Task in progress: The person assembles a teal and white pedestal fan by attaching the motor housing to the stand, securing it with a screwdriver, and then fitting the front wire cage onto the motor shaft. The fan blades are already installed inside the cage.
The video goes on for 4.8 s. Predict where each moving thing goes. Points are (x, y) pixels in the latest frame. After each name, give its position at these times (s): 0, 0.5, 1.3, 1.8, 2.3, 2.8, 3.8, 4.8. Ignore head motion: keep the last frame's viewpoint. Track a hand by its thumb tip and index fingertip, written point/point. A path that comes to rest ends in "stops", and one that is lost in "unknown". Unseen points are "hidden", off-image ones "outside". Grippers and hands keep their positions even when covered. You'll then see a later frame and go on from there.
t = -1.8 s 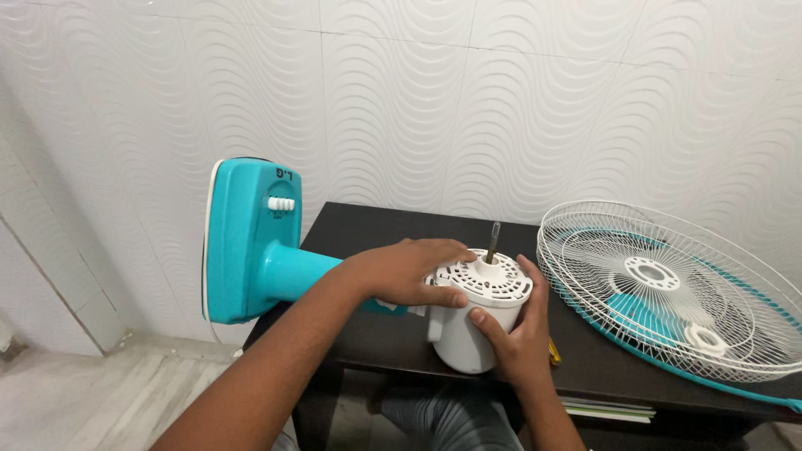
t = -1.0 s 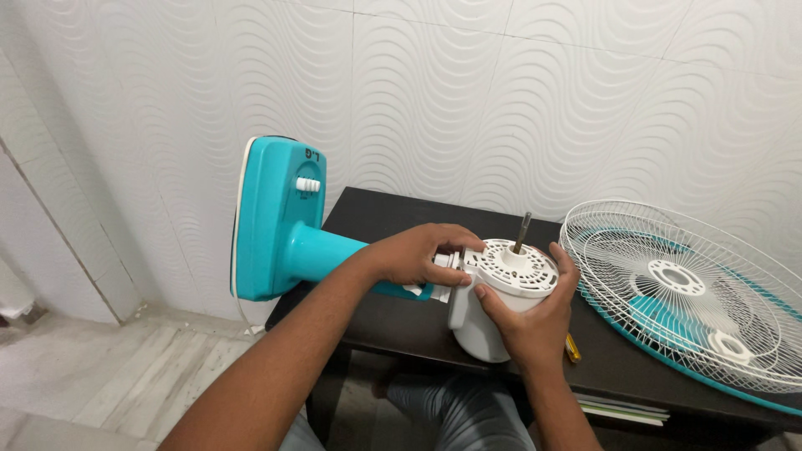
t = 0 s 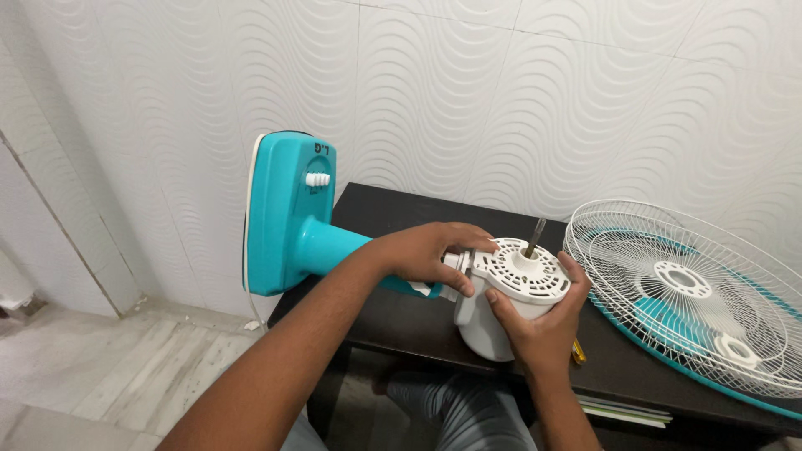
teal fan stand with white motor housing: (338, 249) (337, 250) (331, 254) (327, 258) (319, 268) (322, 273) (325, 278) (351, 275)
left hand: (471, 296)/(498, 245) (477, 293)/(488, 232) (475, 284)/(491, 235) (474, 282)/(484, 236) (480, 249)/(477, 261) (483, 256)/(489, 261) (484, 274)/(483, 269) (555, 292)/(535, 241)
right hand: (490, 292)/(565, 256) (493, 301)/(562, 255) (481, 287)/(516, 239) (481, 296)/(508, 236) (478, 317)/(511, 244) (480, 327)/(510, 246) (479, 332)/(510, 250) (490, 335)/(554, 269)

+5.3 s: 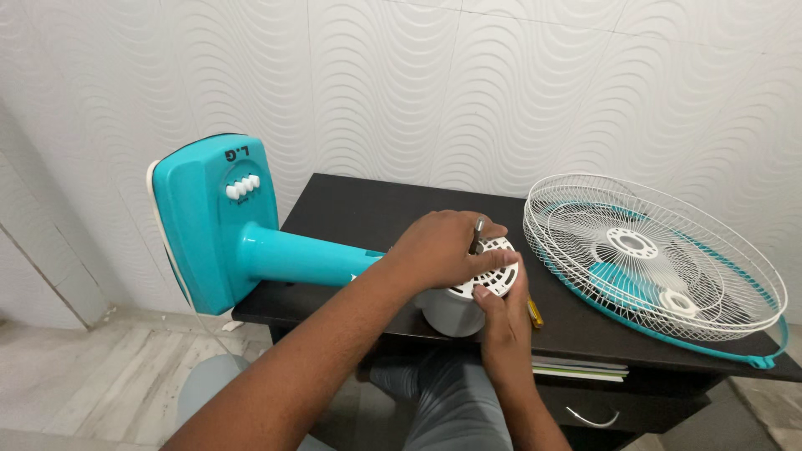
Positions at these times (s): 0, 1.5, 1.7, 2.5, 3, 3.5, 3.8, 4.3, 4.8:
teal fan stand with white motor housing: (320, 261) (309, 289) (308, 280) (308, 260) (310, 255) (267, 325) (248, 349) (369, 365) (398, 356)
left hand: (513, 261)/(488, 233) (493, 288)/(479, 255) (489, 293)/(479, 261) (482, 280)/(486, 252) (489, 243)/(482, 233) (476, 218)/(450, 219) (463, 217)/(441, 221) (429, 233)/(424, 231) (450, 245)/(439, 233)
right hand: (483, 291)/(503, 246) (525, 297)/(503, 271) (507, 283)/(483, 267) (506, 275)/(476, 274) (473, 290)/(495, 253) (495, 257)/(477, 253) (486, 253)/(467, 245) (467, 264)/(477, 240) (489, 266)/(492, 246)

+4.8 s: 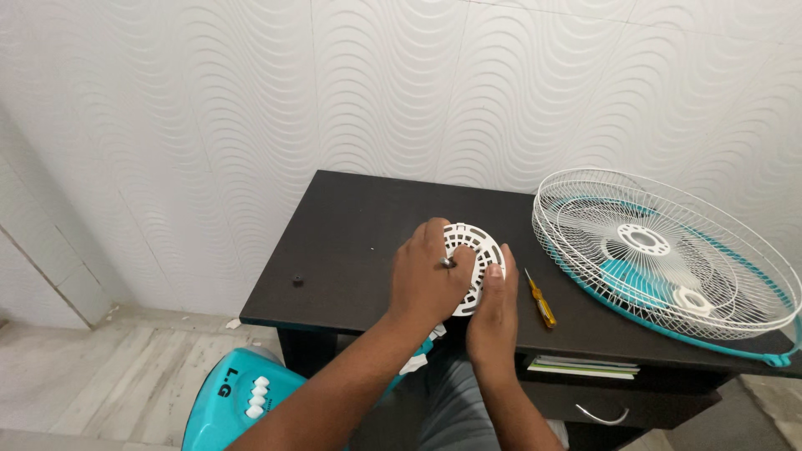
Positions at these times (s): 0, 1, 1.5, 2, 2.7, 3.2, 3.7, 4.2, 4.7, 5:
teal fan stand with white motor housing: (407, 365) (386, 381) (375, 372) (379, 381) (374, 385) (366, 388) (369, 385) (345, 388) (358, 367) (365, 369)
left hand: (460, 249)/(448, 236) (459, 247)/(449, 237) (435, 232)/(450, 233) (410, 249)/(372, 197) (441, 315)/(429, 218) (431, 304)/(415, 221) (347, 262)/(375, 216) (301, 193)/(314, 176) (367, 162)/(396, 187) (373, 193)/(408, 200)
right hand: (500, 270)/(503, 248) (488, 269)/(498, 243) (515, 287)/(497, 271) (514, 298)/(518, 263) (528, 289)/(526, 260) (534, 286)/(510, 263) (539, 292)/(529, 261) (502, 280)/(511, 243) (437, 279)/(480, 217) (428, 298)/(469, 224)

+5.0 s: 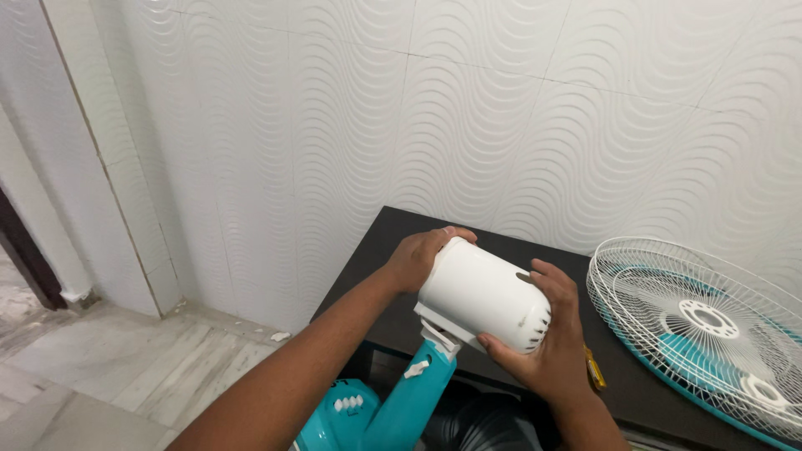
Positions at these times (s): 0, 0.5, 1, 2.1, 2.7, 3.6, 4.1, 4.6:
teal fan stand with white motor housing: (411, 395) (411, 397) (408, 399) (429, 418) (430, 427) (418, 416) (338, 331) (362, 280)
left hand: (442, 232)/(471, 244) (452, 240)/(467, 247) (464, 259)/(456, 235) (463, 339)/(465, 315) (473, 341)/(468, 318) (500, 346)/(468, 314) (490, 338)/(464, 281) (474, 306)/(484, 260)
right hand: (482, 338)/(531, 275) (477, 336)/(529, 281) (490, 324)/(538, 280) (523, 347)/(553, 306) (547, 340)/(561, 307) (549, 338)/(551, 312) (517, 350)/(527, 321) (510, 352)/(523, 325)

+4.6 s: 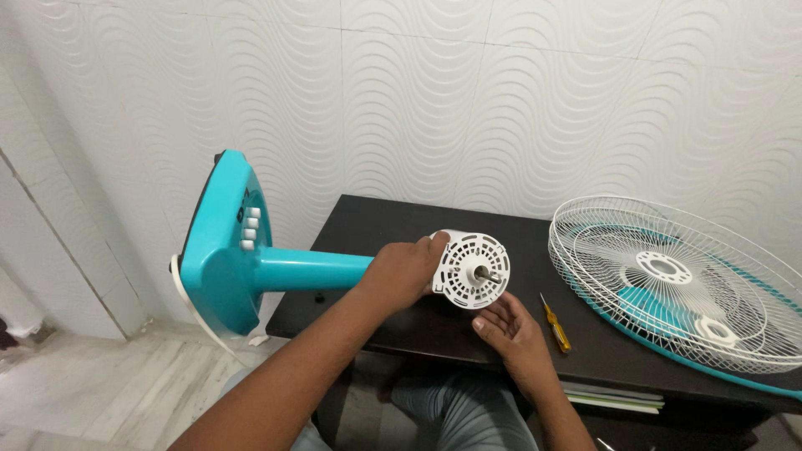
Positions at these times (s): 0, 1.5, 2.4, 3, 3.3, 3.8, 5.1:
teal fan stand with white motor housing: (323, 271) (333, 263) (383, 259) (383, 259) (384, 259) (381, 261) (380, 268)
yellow screwdriver: (555, 327) (524, 325) (522, 336) (516, 338) (516, 337) (513, 332) (509, 320)
left hand: (437, 281)/(441, 235) (429, 268)/(440, 229) (466, 277)/(480, 229) (461, 281)/(477, 224) stops
right hand: (477, 321)/(488, 293) (535, 335)/(534, 328) (521, 336)/(532, 325) (515, 340)/(525, 322) (516, 340)/(525, 322) (514, 323)/(524, 314) (524, 320)/(517, 336)

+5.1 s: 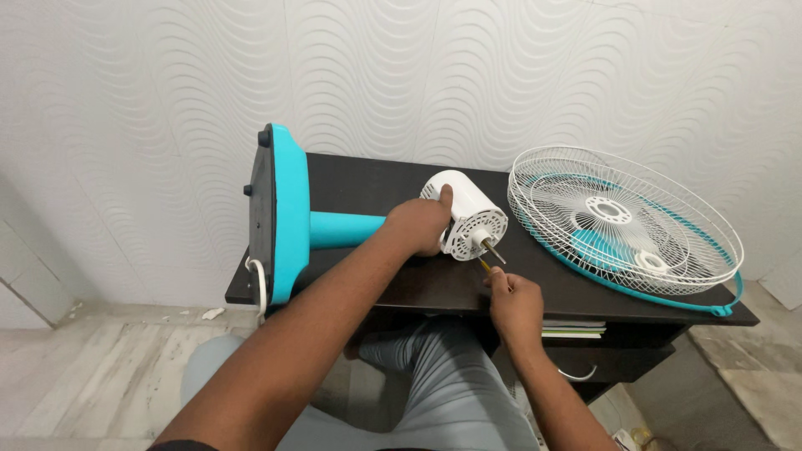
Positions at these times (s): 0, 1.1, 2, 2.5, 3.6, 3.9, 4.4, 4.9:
teal fan stand with white motor housing: (351, 231) (352, 229) (342, 216) (345, 221) (348, 217) (340, 220) (328, 214) (320, 204)
yellow screwdriver: (489, 268) (486, 263) (532, 271) (520, 252) (520, 259) (522, 262) (527, 255) (527, 255)
left hand: (433, 242)/(443, 183) (431, 243)/(443, 184) (426, 232)/(439, 180) (429, 236)/(441, 181) (425, 231)/(435, 179) (420, 237)/(436, 181) (396, 237)/(386, 219) (395, 237)/(380, 218)
right hand: (496, 269)/(489, 285) (487, 264)/(481, 280) (534, 281)/(539, 269) (526, 257)/(538, 247) (514, 265)/(527, 255) (508, 259)/(519, 245) (483, 242)/(467, 259) (473, 240)/(451, 255)

